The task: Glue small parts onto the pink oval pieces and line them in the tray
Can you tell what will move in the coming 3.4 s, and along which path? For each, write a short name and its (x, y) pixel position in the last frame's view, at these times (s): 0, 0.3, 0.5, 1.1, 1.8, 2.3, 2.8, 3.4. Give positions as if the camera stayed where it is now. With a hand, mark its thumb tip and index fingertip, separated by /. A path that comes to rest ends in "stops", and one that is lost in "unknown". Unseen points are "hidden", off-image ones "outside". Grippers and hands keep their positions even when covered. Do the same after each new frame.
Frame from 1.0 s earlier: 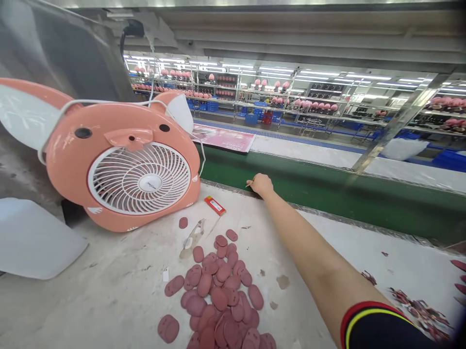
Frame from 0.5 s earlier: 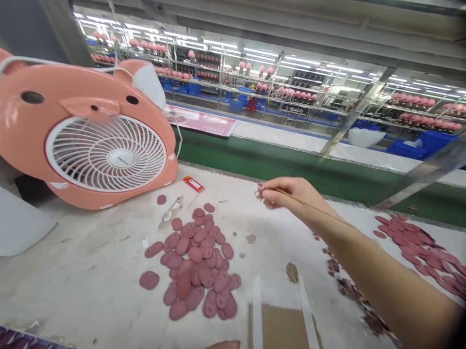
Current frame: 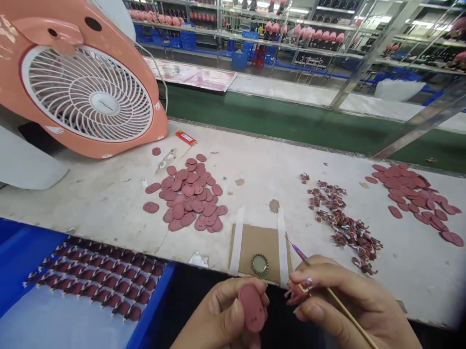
small maroon figurine: (299, 292) (298, 329) (307, 335) (310, 332) (303, 271) (314, 280) (300, 317) (272, 314)
pink oval base piece: (252, 307) (259, 331) (248, 333) (253, 327) (256, 329) (234, 319) (259, 318) (257, 319)
purple-tipped glue applicator stick: (331, 292) (338, 334) (346, 337) (346, 329) (342, 303) (355, 308) (334, 316) (308, 319)
left hand: (244, 303)/(262, 291) (250, 323)/(272, 311) (242, 317)/(263, 314) (240, 314)/(264, 316) (246, 318)/(273, 316) (219, 298)/(247, 305) (250, 306)/(267, 320) (253, 310)/(265, 327)
right hand: (304, 300)/(296, 285) (299, 342)/(295, 321) outside/(306, 324) (308, 348)/(312, 325) (299, 276)/(300, 266) (311, 284)/(317, 272) (301, 325)/(298, 311) (279, 320)/(270, 311)

